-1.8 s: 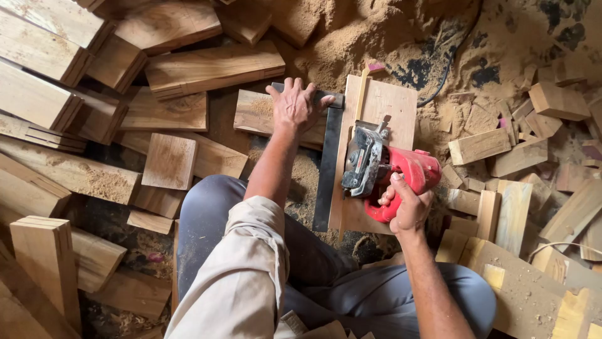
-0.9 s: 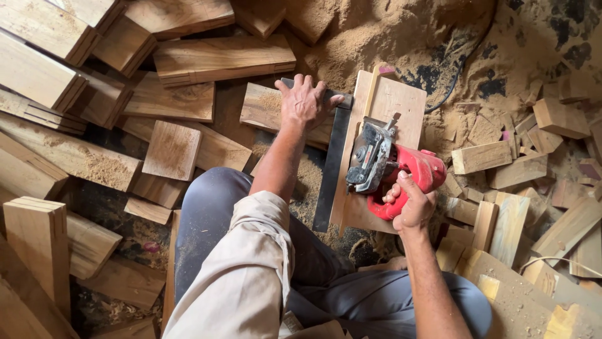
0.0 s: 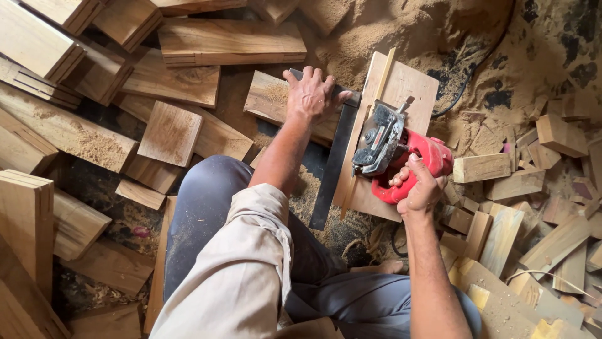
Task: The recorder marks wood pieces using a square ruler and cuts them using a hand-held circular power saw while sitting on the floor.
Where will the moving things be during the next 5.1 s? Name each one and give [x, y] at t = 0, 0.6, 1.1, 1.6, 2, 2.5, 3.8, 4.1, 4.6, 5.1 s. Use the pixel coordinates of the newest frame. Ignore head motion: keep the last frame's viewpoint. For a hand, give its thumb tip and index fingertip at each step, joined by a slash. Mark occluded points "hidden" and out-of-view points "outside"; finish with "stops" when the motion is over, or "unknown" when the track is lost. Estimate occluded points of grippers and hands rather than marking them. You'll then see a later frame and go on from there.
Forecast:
red circular saw with plywood base: [395, 144] [393, 137] [393, 129] [396, 116] [423, 94] [441, 135] [456, 138] stops
black metal try square: [340, 142] [340, 140] [338, 139] [338, 138] [337, 143] [332, 134] [375, 125] [483, 138] [573, 200] [565, 183]
wooden plank with notched end: [292, 106] [290, 107] [288, 105] [288, 104] [293, 110] [309, 104] [314, 107] [317, 115] [348, 146] [325, 140]
left hand: [350, 93]/[329, 81] [347, 92]/[327, 80] [345, 90]/[327, 80] [345, 88]/[326, 79] [335, 90]/[324, 79] [344, 87]/[324, 71] [321, 128]/[326, 88] [309, 138]/[333, 94] [329, 169]/[362, 128] [320, 163]/[347, 123]
right hand: [413, 156]/[416, 155] [415, 145]/[414, 149] [417, 138]/[415, 142] [422, 122]/[418, 129] [471, 108]/[458, 115] [426, 178]/[427, 165] [346, 167]/[351, 165] [421, 198]/[429, 196] [480, 236]/[490, 239] [466, 231]/[473, 237]

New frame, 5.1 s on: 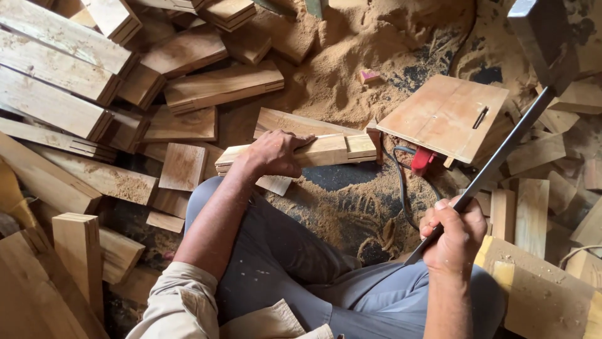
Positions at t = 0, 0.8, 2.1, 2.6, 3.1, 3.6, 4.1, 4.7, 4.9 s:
red circular saw with plywood base: [444, 121] [444, 121] [444, 121] [444, 121] [457, 130] [444, 139] [373, 181] [369, 176] [369, 174]
black metal try square: [522, 127] [501, 125] [361, 146] [339, 162] [336, 161] stops
wooden plank with notched end: [297, 153] [299, 147] [315, 135] [312, 145] [303, 141] stops
left hand: [297, 173]/[314, 135] [295, 164]/[313, 129] [316, 118]/[308, 114] [332, 126]/[327, 108] [328, 124]/[316, 107] [330, 117]/[314, 107] [329, 117]/[315, 110] [327, 113]/[312, 111] [327, 113]/[310, 111]
right hand: [440, 204]/[449, 209] [430, 206]/[440, 209] [349, 192]/[365, 181] [399, 185]/[397, 190] [457, 172]/[453, 161] [496, 122]/[487, 121] [387, 199]/[390, 199] stops

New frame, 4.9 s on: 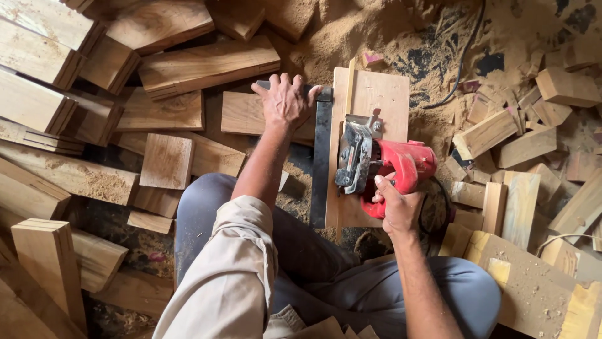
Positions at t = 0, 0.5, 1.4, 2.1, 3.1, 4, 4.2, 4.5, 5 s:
red circular saw with plywood base: [375, 156] [370, 153] [364, 148] [359, 137] [345, 118] [339, 102] [338, 92] [355, 64] [423, 95]
black metal try square: [322, 139] [321, 138] [320, 137] [317, 136] [316, 134] [313, 131] stops
wooden plank with notched end: [288, 116] [285, 117] [281, 117] [277, 116] [271, 115] [267, 114] [267, 115] [265, 113] [272, 109]
left hand: [317, 85]/[296, 81] [317, 85]/[296, 82] [314, 85]/[294, 83] [310, 85]/[292, 81] [307, 83]/[288, 81] [303, 82]/[285, 80] [301, 83]/[284, 80] [301, 83]/[283, 81] [302, 81]/[284, 75]
right hand: [379, 178]/[387, 178] [380, 177]/[387, 177] [380, 171]/[385, 170] [379, 161]/[386, 159] [374, 138]/[383, 132] [371, 115]/[377, 114] [370, 101]/[375, 99] [389, 69]/[393, 69] [457, 137]/[452, 137]

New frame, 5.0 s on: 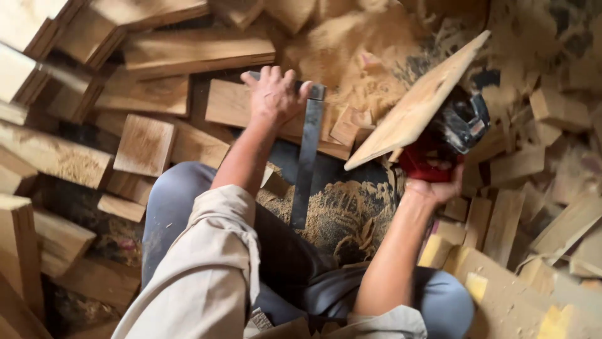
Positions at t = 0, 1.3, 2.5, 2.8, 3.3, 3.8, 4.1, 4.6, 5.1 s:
red circular saw with plywood base: [433, 111] [479, 137] stops
black metal try square: [310, 137] [323, 131] [426, 149] stops
wooden plank with notched end: [275, 110] [291, 110] [304, 116] [316, 126] [318, 139] [321, 143] [331, 149] [331, 157] [328, 147]
left hand: [308, 84]/[290, 76] [319, 78]/[298, 68] [308, 128]/[315, 124] [312, 136]/[321, 137] [314, 152]/[330, 150] [319, 152]/[332, 159] [324, 153]/[337, 160] [324, 166]/[327, 143] [335, 149]/[327, 137]
right hand: [463, 156]/[457, 156] [314, 167]/[328, 167] [347, 158]/[348, 160] [386, 177]/[406, 158] [385, 185]/[397, 174] [384, 194]/[397, 185] [394, 194]/[404, 192] [407, 183]/[432, 174] [324, 198]/[338, 180]

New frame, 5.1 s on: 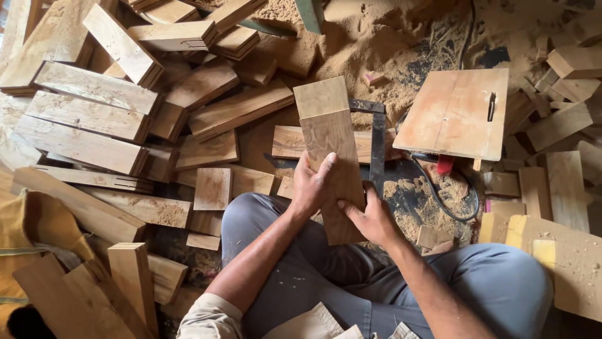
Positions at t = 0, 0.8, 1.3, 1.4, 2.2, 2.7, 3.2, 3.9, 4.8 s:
red circular saw with plywood base: [456, 117] [456, 117] [456, 117] [456, 117] [456, 117] [456, 117] [456, 117] [456, 117] [439, 130]
black metal try square: [378, 139] [378, 139] [378, 139] [378, 139] [387, 127] [380, 132] [381, 119] [352, 154] [339, 154]
wooden plank with notched end: [332, 158] [308, 147] [333, 143] [334, 132] [301, 136] [302, 140] [316, 138] [319, 143] [310, 142]
left hand: [333, 157]/[329, 149] [301, 139]/[302, 141] [330, 154]/[329, 141] [328, 153]/[325, 134] [299, 128]/[300, 135] [299, 145]/[302, 152] [339, 134]/[328, 121] [345, 122]/[327, 103] [335, 113]/[317, 109]
right hand: [341, 202]/[355, 185] [337, 200]/[358, 183] [338, 192]/[340, 194] [342, 190]/[346, 183] [386, 161]/[390, 160] [369, 178]/[379, 170] [366, 176]/[374, 171] [456, 177]/[443, 182] [498, 91]/[475, 97]

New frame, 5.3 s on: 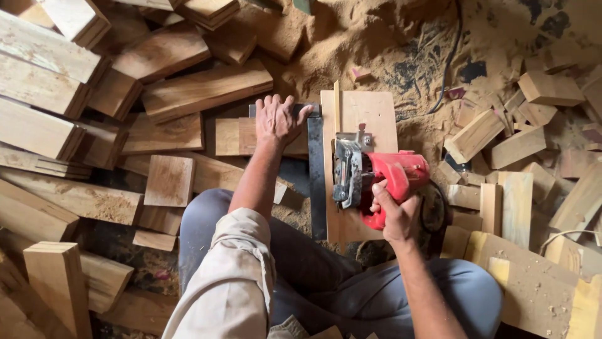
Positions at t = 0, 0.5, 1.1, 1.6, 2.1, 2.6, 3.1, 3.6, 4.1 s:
red circular saw with plywood base: [367, 171] [388, 168] [449, 139] [437, 118] [453, 109] [460, 110] [532, 141] [552, 133] [552, 133]
black metal try square: [316, 155] [309, 158] [291, 159] [284, 157] [291, 152] [285, 155] [291, 158] [298, 157] [297, 159]
wooden plank with notched end: [280, 137] [258, 143] [253, 142] [245, 140] [255, 136] [250, 137] [256, 140] [264, 141] [262, 141]
left hand: [312, 106]/[291, 102] [296, 110]/[278, 102] [280, 106]/[261, 99] [273, 107]/[254, 100] [278, 103]/[261, 97] [276, 105]/[258, 100] [281, 108]/[264, 106] [288, 109]/[271, 107] [286, 109]/[268, 104]
right hand: [381, 187]/[381, 185] [394, 172]/[390, 173] [448, 133]/[450, 134] [436, 116]/[433, 123] [451, 126]/[470, 124] [456, 113]/[466, 112] [524, 139]/[529, 146] [517, 137]/[564, 128] [508, 105]/[493, 108]

